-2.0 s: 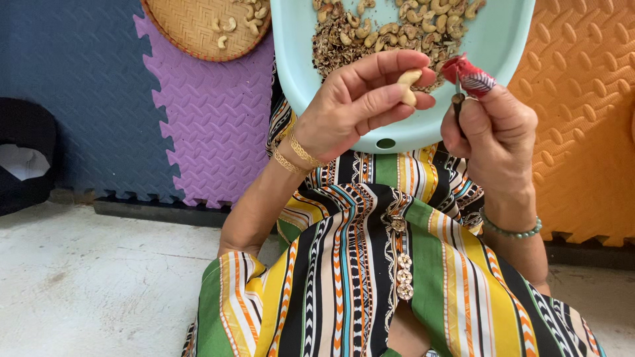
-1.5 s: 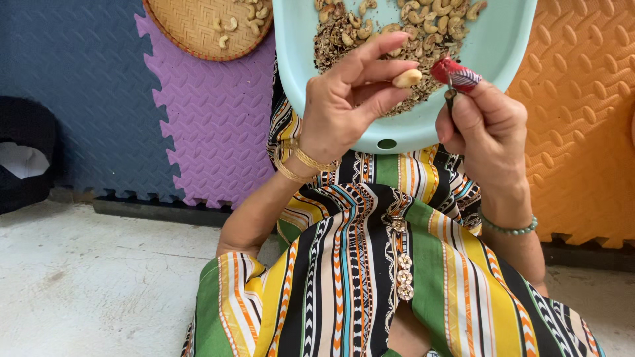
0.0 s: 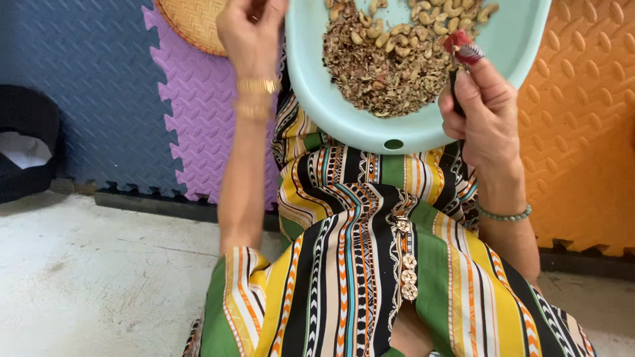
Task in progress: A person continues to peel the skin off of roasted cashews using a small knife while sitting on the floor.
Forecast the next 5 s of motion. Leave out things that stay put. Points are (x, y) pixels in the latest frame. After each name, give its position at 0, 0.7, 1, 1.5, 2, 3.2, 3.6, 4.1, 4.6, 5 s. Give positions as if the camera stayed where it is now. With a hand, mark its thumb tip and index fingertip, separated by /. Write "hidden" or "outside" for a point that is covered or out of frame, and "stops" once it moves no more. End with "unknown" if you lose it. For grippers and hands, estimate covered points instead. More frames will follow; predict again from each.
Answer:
small knife: (453, 75) (443, 78) (443, 78) (446, 91) (443, 111) (445, 113) (448, 110) (448, 100) (447, 103) (463, 95)
cashew nut: hidden hidden (392, 27) (427, 74) (426, 82) (430, 90) (432, 90) (430, 91) (435, 75) (437, 81)
left hand: outside (362, 22)/(370, 25) (391, 36)/(395, 18) (417, 91)/(429, 58) (417, 92)/(422, 63) (425, 106)/(446, 65) (428, 108)/(450, 67) (428, 107)/(444, 66) (433, 95)/(448, 55) (431, 102)/(449, 59)
right hand: (460, 74)/(453, 41) (448, 77)/(436, 55) (449, 78)/(435, 63) (453, 93)/(451, 55) (450, 112)/(443, 76) (460, 122)/(458, 133) (462, 114)/(454, 100) (457, 109)/(456, 78) (471, 108)/(447, 88) (467, 103)/(466, 119)

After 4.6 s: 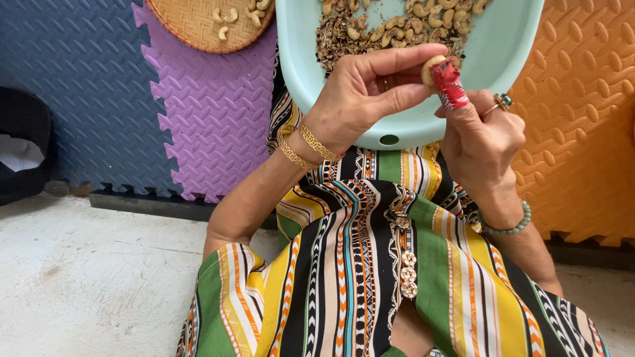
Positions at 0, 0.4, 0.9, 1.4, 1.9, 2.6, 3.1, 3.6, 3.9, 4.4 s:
small knife: (443, 99) (459, 91) (445, 107) (443, 111) (442, 107) (447, 99) (441, 107) (441, 103) (440, 105) (461, 94)
cashew nut: (430, 71) (432, 77) (431, 78) (432, 82) (428, 80) (430, 77) (425, 87) (425, 87) (424, 85) (419, 83)
left hand: (428, 92)/(443, 51) (426, 99)/(444, 55) (419, 93)/(446, 52) (421, 90)/(448, 56) (419, 92)/(437, 59) (413, 86)/(432, 62) (414, 100)/(438, 62) (415, 102)/(435, 65) (415, 101)/(431, 67) (403, 101)/(424, 67)
right hand: (467, 104)/(443, 84) (463, 99)/(462, 116) (454, 112)/(454, 68) (453, 117)/(451, 78) (452, 114)/(448, 126) (459, 104)/(449, 96) (452, 110)/(441, 107) (454, 110)/(444, 95) (466, 106)/(440, 92) (466, 97)/(451, 71)

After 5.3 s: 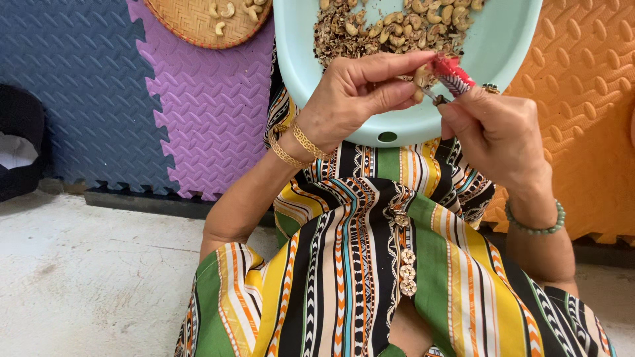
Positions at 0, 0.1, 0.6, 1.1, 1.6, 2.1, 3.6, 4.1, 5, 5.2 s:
cashew nut: (423, 79) (423, 83) (419, 86) (420, 93) (421, 87) (424, 90) (418, 80) (420, 82) (411, 89) (410, 89)
left hand: (414, 94)/(430, 55) (414, 94)/(432, 58) (411, 96)/(427, 64) (411, 102)/(425, 70) (413, 98)/(431, 66) (412, 100)/(429, 72) (419, 91)/(424, 65) (423, 104)/(426, 62) (414, 117)/(423, 66) (414, 118)/(421, 66)
right hand: (446, 106)/(440, 108) (447, 108)/(447, 125) (462, 104)/(440, 97) (458, 99)/(438, 99) (448, 109)/(444, 119) (450, 106)/(445, 83) (447, 107)/(435, 83) (452, 103)/(441, 80) (440, 114)/(432, 125) (439, 113)/(429, 98)

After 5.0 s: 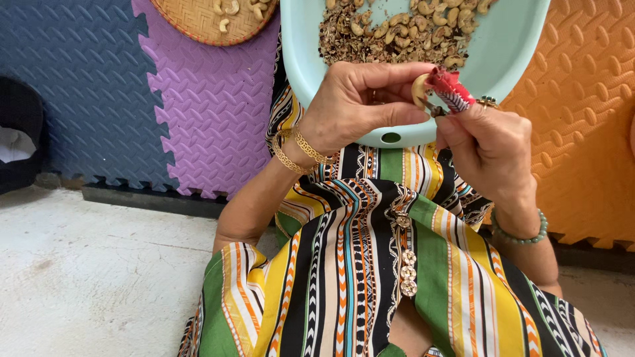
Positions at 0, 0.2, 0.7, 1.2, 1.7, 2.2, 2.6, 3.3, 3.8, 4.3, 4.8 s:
small knife: (437, 111) (436, 108) (465, 70) (447, 73) (450, 76) (447, 76) (438, 80) (446, 88) (466, 67) (452, 104) (465, 95)
cashew nut: (419, 90) (417, 90) (313, 15) hidden hidden hidden hidden hidden hidden hidden hidden
cashew nut: hidden hidden hidden hidden hidden hidden hidden hidden outside (429, 68) (431, 63)
left hand: (420, 118)/(431, 67) (420, 119)/(429, 67) (321, 27)/(320, 10) outside (356, 27)/(363, 14) (369, 34)/(374, 16) (365, 8)/(374, 4) unknown
right hand: (446, 115)/(437, 127) (444, 115)/(436, 100) (470, 73)/(455, 62) (454, 71)/(442, 69) (455, 76)/(444, 73) (453, 76)/(441, 73) (438, 86)/(430, 70) (448, 95)/(439, 85) (467, 74)/(460, 44) (461, 107)/(450, 74) (468, 101)/(465, 64)

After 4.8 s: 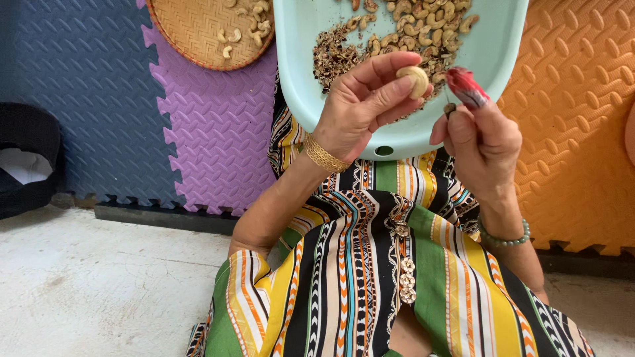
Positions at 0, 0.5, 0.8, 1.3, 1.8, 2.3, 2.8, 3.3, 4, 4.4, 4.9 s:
small knife: (449, 107) (443, 112) (435, 110) (441, 106) (433, 109) (434, 110) (436, 107) (460, 93) (442, 106) stops
cashew nut: (415, 79) (423, 89) (421, 88) (419, 84) (420, 88) (418, 91) (417, 96) (425, 97) (424, 89) (427, 92) (424, 98)
left hand: (408, 88)/(415, 60) (419, 106)/(432, 62) (414, 96)/(424, 63) (416, 102)/(425, 65) (417, 108)/(427, 67) (417, 115)/(431, 70) (420, 113)/(430, 73) (421, 117)/(435, 75) (407, 97)/(430, 71) (418, 103)/(435, 74) (417, 107)/(432, 78)
right hand: (453, 113)/(448, 79) (451, 116)/(438, 88) (443, 112)/(433, 79) (449, 111)/(442, 82) (443, 113)/(433, 129) (439, 115)/(435, 129) (452, 109)/(438, 99) (461, 96)/(451, 72) (449, 110)/(441, 104) (445, 117)/(437, 133) (454, 108)/(443, 92)

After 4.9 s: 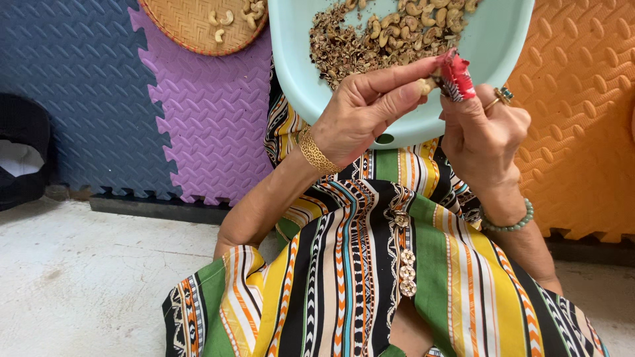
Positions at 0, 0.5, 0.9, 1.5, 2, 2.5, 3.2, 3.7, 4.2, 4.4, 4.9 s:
cashew nut: (428, 83) (430, 78) (426, 81) (425, 79) (421, 82) (424, 76) (424, 77) (426, 81) (417, 73) stops
left hand: (419, 92)/(436, 61) (414, 92)/(435, 55) (414, 93)/(432, 60) (407, 92)/(427, 62) (415, 94)/(428, 58) (407, 89)/(425, 49) (415, 92)/(428, 54) (408, 92)/(426, 60) (399, 78)/(423, 55) (403, 80)/(424, 56) (395, 79)/(417, 57)
right hand: (458, 93)/(447, 76) (451, 101)/(445, 110) (451, 97)/(440, 82) (455, 94)/(445, 67) (451, 99)/(435, 94) (447, 95)/(437, 74) (442, 94)/(441, 68) (451, 90)/(444, 72) (442, 98)/(433, 108) (441, 94)/(434, 87) (447, 88)/(443, 58)

